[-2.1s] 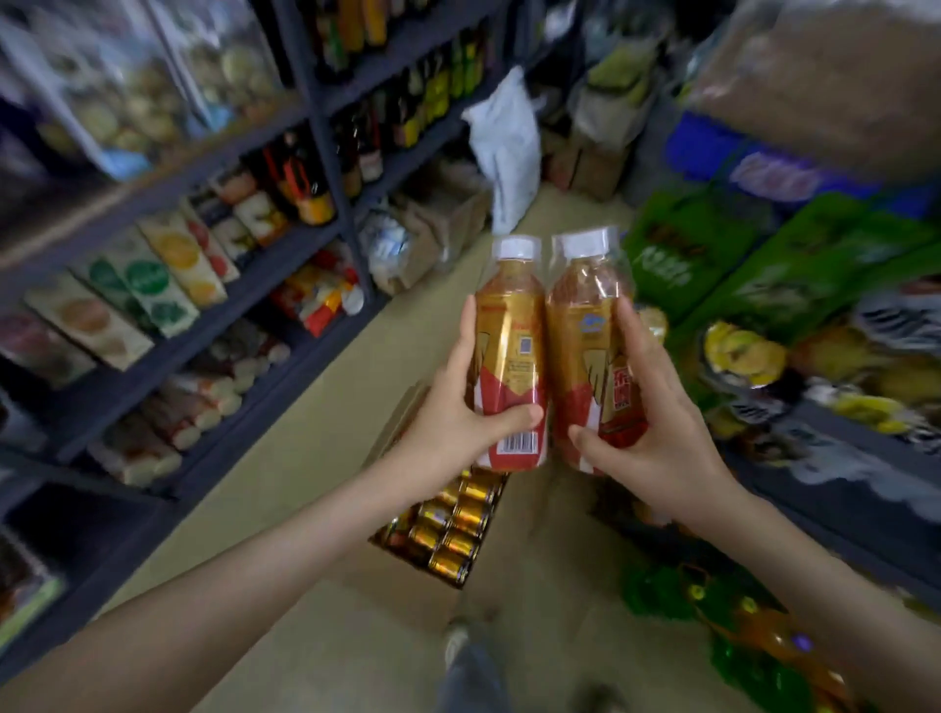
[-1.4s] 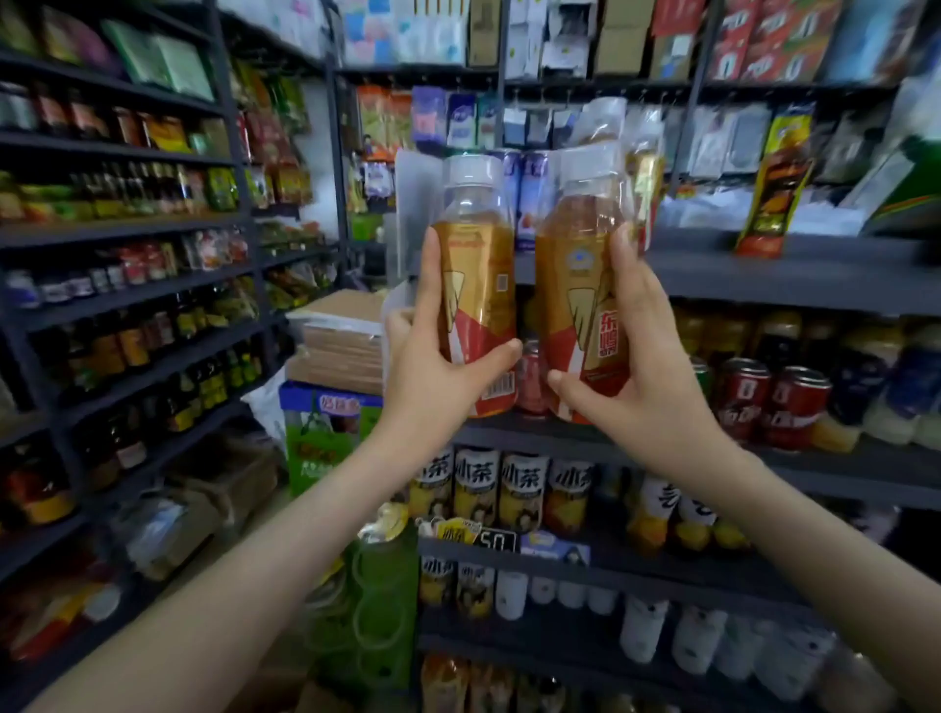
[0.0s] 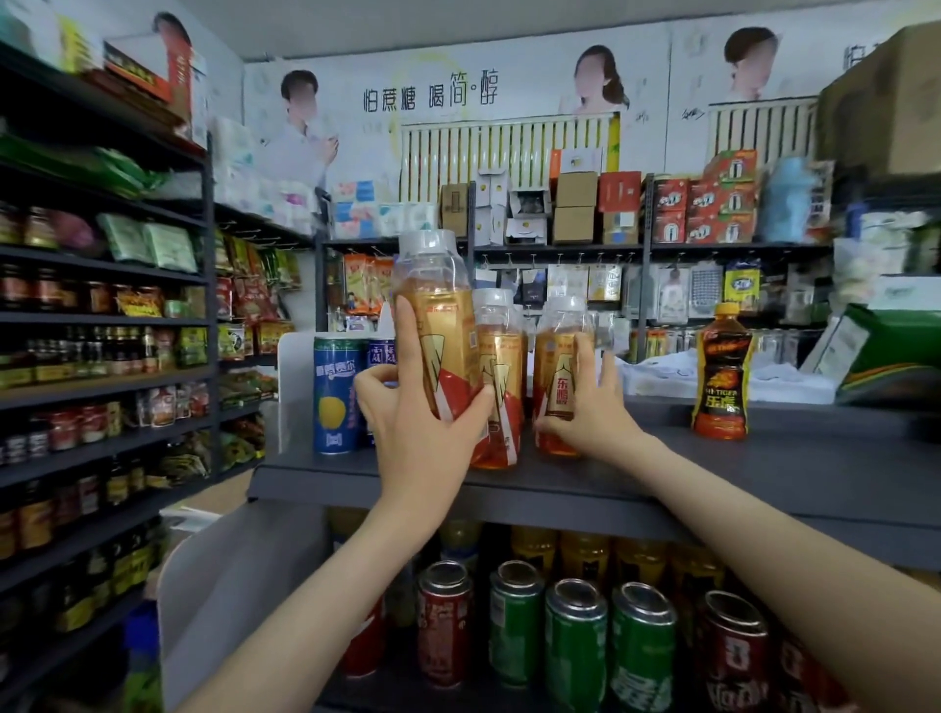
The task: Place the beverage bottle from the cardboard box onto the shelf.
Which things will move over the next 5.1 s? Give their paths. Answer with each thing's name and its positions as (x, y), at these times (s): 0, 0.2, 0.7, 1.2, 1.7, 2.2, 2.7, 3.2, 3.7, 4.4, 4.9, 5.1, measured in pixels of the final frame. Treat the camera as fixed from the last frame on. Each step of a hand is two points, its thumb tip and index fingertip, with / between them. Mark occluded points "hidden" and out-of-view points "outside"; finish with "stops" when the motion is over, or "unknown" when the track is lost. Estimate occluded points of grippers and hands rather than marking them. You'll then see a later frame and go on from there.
gold and red drink bottle with white cap: (438, 338) (488, 342) (586, 369) (582, 385) (563, 384) stops
gold and red drink bottle with white cap: (563, 375) (541, 368) (541, 368) (541, 368) hidden hidden hidden hidden hidden hidden hidden hidden
left hand: (497, 387)/(396, 305) (542, 402)/(445, 313) (521, 397)/(490, 315) (522, 419)/(463, 324) (529, 425)/(470, 324) (521, 436)/(509, 344) (467, 521)/(459, 447) outside unknown
right hand: (533, 415)/(578, 329) (531, 361)/(564, 312) (580, 397)/(586, 353) (585, 398)/(605, 332) (537, 445)/(579, 329) (542, 447)/(581, 332) (494, 500)/(483, 433) outside outside outside outside outside

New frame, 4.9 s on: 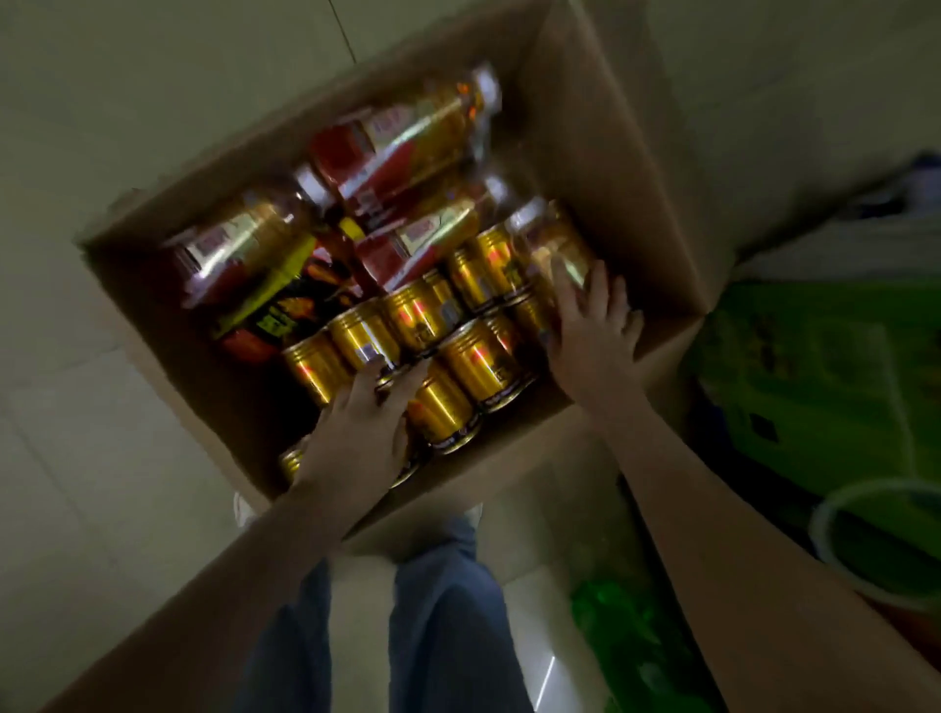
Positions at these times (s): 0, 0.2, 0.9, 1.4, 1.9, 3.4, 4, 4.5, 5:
gold and red drink bottle with white cap: (559, 262) (560, 264) (173, 290) (112, 289) (151, 290) hidden hidden hidden hidden
gold and red drink bottle with white cap: (404, 132) (404, 132) (404, 132) (409, 121) (438, 162) hidden hidden hidden hidden
left hand: (401, 416)/(419, 349) (414, 409)/(432, 345) (167, 270)/(102, 199) (104, 265)/(37, 209) (151, 276)/(81, 222) unknown
right hand: (547, 334)/(562, 260) (548, 330)/(565, 251) (219, 310)/(223, 244) (316, 117)/(412, 78) (355, 207)/(399, 135) unknown

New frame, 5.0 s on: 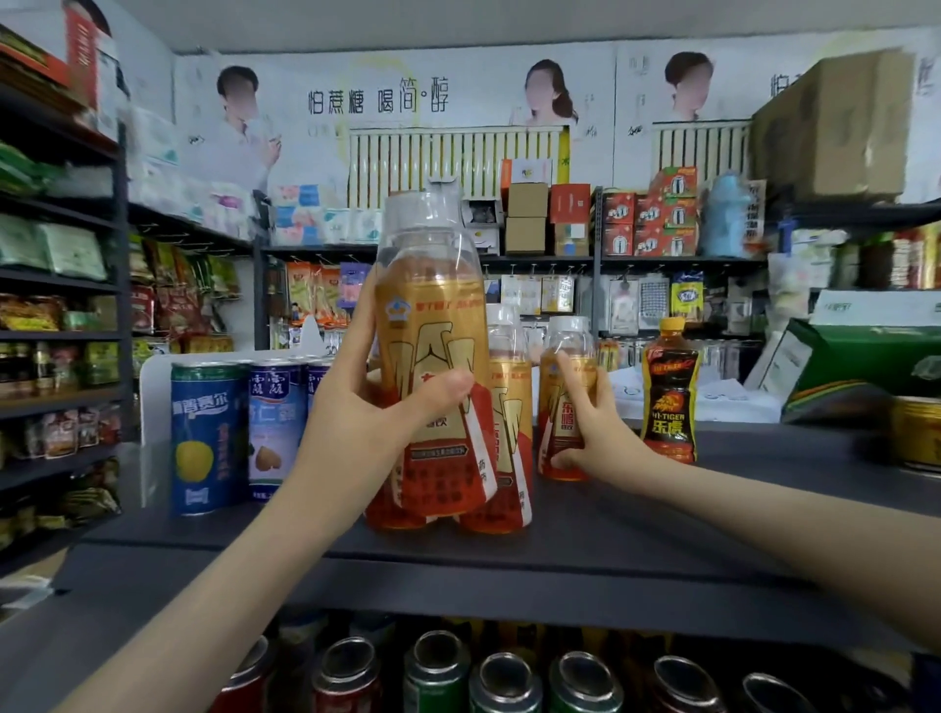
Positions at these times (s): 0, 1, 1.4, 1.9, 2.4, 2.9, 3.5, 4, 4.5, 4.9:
gold and red drink bottle with white cap: (435, 356) (571, 393) (602, 412) (575, 404) (563, 399) (563, 400) (563, 400) hidden hidden hidden
left hand: (466, 383)/(395, 261) (651, 401)/(548, 285) (560, 420)/(550, 333) (524, 440)/(531, 367) (519, 445)/(531, 379) (545, 459)/(543, 384) outside unknown
right hand: (555, 457)/(562, 345) (612, 397)/(605, 277) (619, 404)/(634, 312) (563, 440)/(592, 322) (553, 452)/(552, 343) (590, 462)/(580, 377) outside unknown

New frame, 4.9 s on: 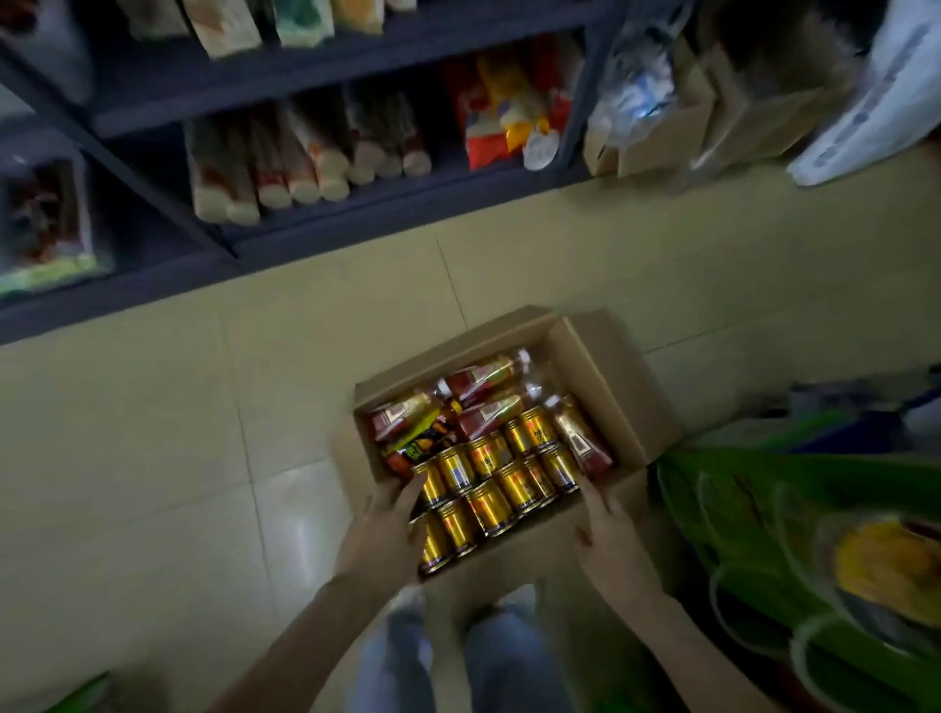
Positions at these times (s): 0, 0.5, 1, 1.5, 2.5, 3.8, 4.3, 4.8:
gold and red drink bottle with white cap: (579, 435) (579, 435) (570, 425) (405, 435) (341, 474) hidden hidden hidden
left hand: (423, 513)/(424, 465) (477, 487)/(489, 444) (477, 474)/(486, 435) (417, 428)/(387, 410) (338, 458)/(327, 446) unknown
right hand: (575, 530)/(580, 467) (569, 454)/(574, 423) (568, 451)/(572, 406) (405, 455)/(408, 407) (426, 434)/(409, 403) unknown

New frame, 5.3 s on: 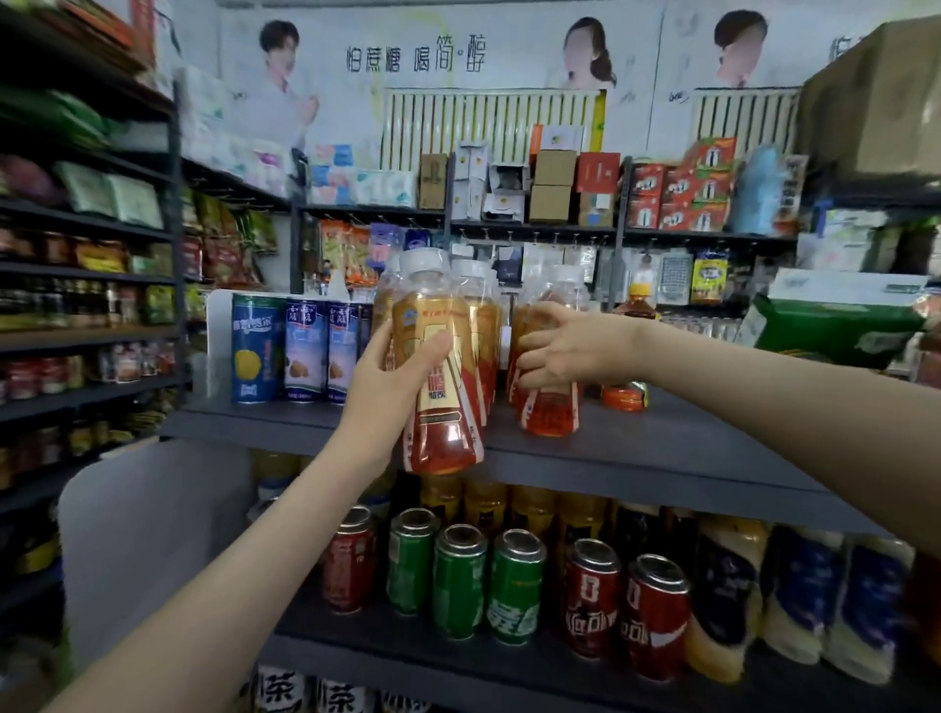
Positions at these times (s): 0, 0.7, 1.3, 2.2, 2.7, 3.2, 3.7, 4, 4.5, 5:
gold and red drink bottle with white cap: (476, 341) (476, 341) (472, 343) (463, 346) (460, 344) (454, 344) (440, 360) hidden hidden hidden
gold and red drink bottle with white cap: (437, 363) (424, 338) (435, 334) (530, 351) (514, 346) (516, 348) (509, 366) hidden hidden hidden
gold and red drink bottle with white cap: (554, 353) (539, 351) (526, 347) (510, 338) hidden hidden hidden hidden hidden hidden
left hand: (456, 335)/(422, 318) (438, 321)/(430, 298) (454, 317)/(441, 283) (482, 386)/(473, 302) (476, 405)/(470, 307) (471, 405)/(478, 316) (330, 552)/(325, 487) outside outside outside
right hand: (562, 359)/(516, 376) (519, 387)/(533, 295) (505, 347)/(529, 285) (515, 386)/(564, 309) (496, 419)/(528, 306) (501, 421)/(534, 310) (351, 577)/(355, 510) outside outside outside

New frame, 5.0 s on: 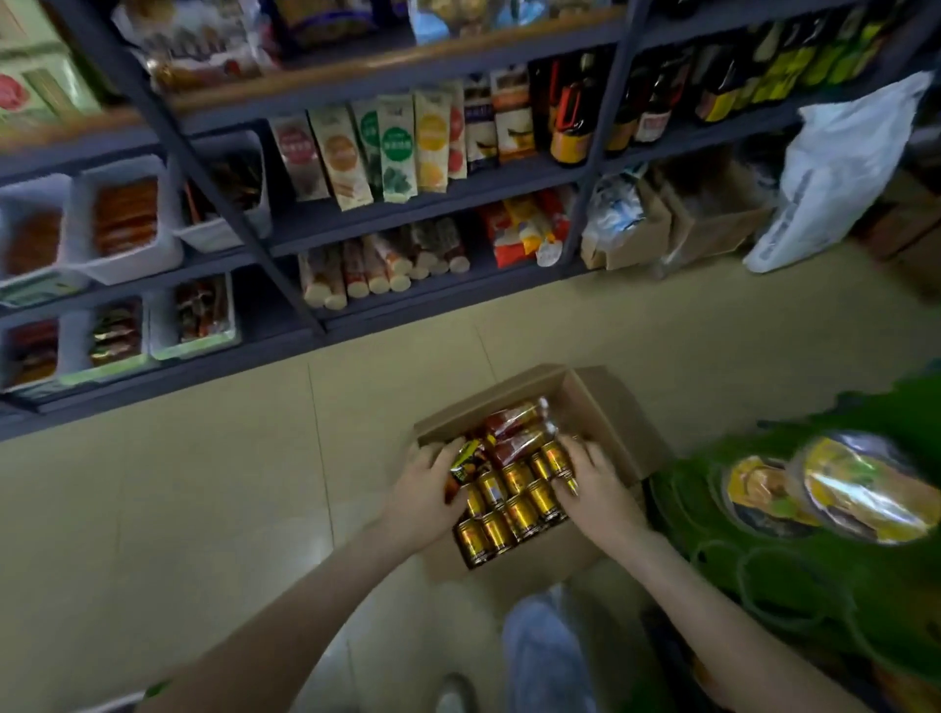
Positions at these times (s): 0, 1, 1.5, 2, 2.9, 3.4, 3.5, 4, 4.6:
gold and red drink bottle with white cap: (520, 444) (523, 442) (509, 429) (467, 448) (445, 345) (564, 162) hidden hidden hidden
gold and red drink bottle with white cap: (515, 418) (515, 418) (515, 418) (516, 414) (521, 374) (917, 391) hidden hidden hidden
left hand: (466, 486)/(459, 433) (487, 469)/(486, 440) (504, 453)/(488, 433) (481, 466)/(454, 460) (466, 372)/(430, 365) (621, 267)/(514, 178) unknown
right hand: (553, 476)/(557, 427) (536, 460)/(521, 432) (517, 453)/(498, 425) (514, 441)/(503, 407) (514, 399)/(493, 351) (825, 531)/(764, 350) unknown

